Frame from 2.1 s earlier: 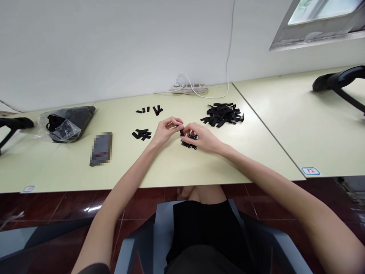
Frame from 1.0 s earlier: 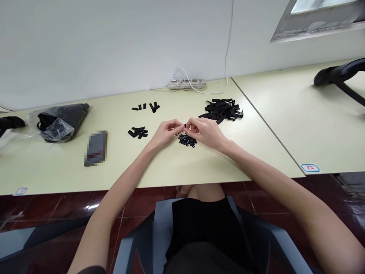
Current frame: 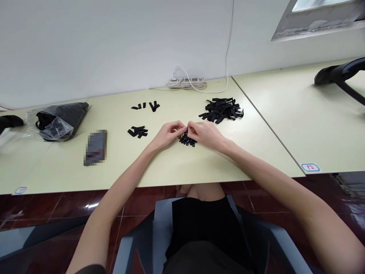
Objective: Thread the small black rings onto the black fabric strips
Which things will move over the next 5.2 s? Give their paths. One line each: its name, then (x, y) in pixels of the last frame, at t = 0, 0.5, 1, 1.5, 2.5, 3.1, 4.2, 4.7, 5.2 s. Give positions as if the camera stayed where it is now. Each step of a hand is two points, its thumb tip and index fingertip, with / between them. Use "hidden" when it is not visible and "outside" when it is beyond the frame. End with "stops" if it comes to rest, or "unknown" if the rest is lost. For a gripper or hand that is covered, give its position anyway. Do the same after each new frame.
right hand: (190, 130)/(191, 134) (191, 131)/(193, 136) (190, 132)/(193, 135) (191, 132)/(193, 135) (190, 128)/(192, 134) (188, 128)/(187, 127) (188, 127)/(187, 129) stops

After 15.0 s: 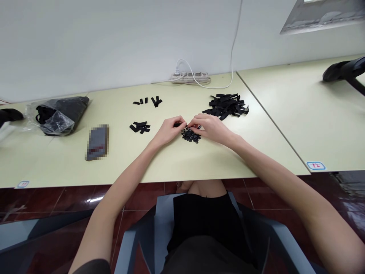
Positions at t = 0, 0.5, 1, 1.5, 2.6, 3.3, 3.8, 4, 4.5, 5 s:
left hand: (187, 123)/(185, 129) (188, 121)/(186, 127) (192, 122)/(189, 126) (190, 121)/(190, 124) stops
right hand: (192, 127)/(190, 131) (191, 126)/(190, 131) (190, 120)/(190, 121) (193, 119)/(190, 123) (189, 122)/(191, 126) (191, 120)/(194, 123) (189, 121)/(193, 124) (189, 122)/(192, 125) (190, 124)/(191, 127) (188, 119)/(193, 124)

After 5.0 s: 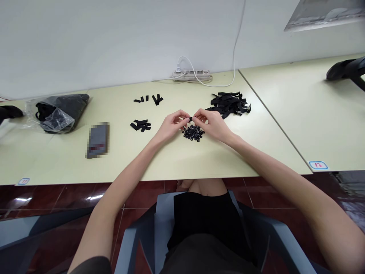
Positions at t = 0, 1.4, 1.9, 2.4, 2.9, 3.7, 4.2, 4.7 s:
black fabric strip: (190, 119) (192, 117) (192, 116) (192, 117) (192, 118) (192, 118) (193, 115) (216, 97)
left hand: (192, 119)/(190, 120) (190, 118)/(189, 119) (189, 117)/(188, 119) (188, 117)/(188, 120) (189, 118)/(189, 120) (189, 119)/(189, 121) (184, 121)/(186, 121) (185, 123)/(187, 124)
right hand: (190, 117)/(195, 123) (194, 115)/(197, 119) (194, 114)/(198, 119) (195, 116)/(198, 120) (196, 118)/(197, 121) (194, 117)/(197, 121) (195, 113)/(198, 119) (218, 92)/(219, 101)

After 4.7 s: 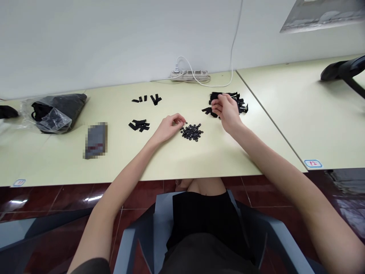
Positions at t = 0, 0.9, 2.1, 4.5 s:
left hand: (184, 123)/(185, 124) (174, 116)/(177, 116) (147, 116)/(149, 114) (161, 107)/(160, 109)
right hand: (216, 92)/(217, 101) (188, 125)/(183, 123) (184, 131)/(178, 130) (165, 170)/(149, 167)

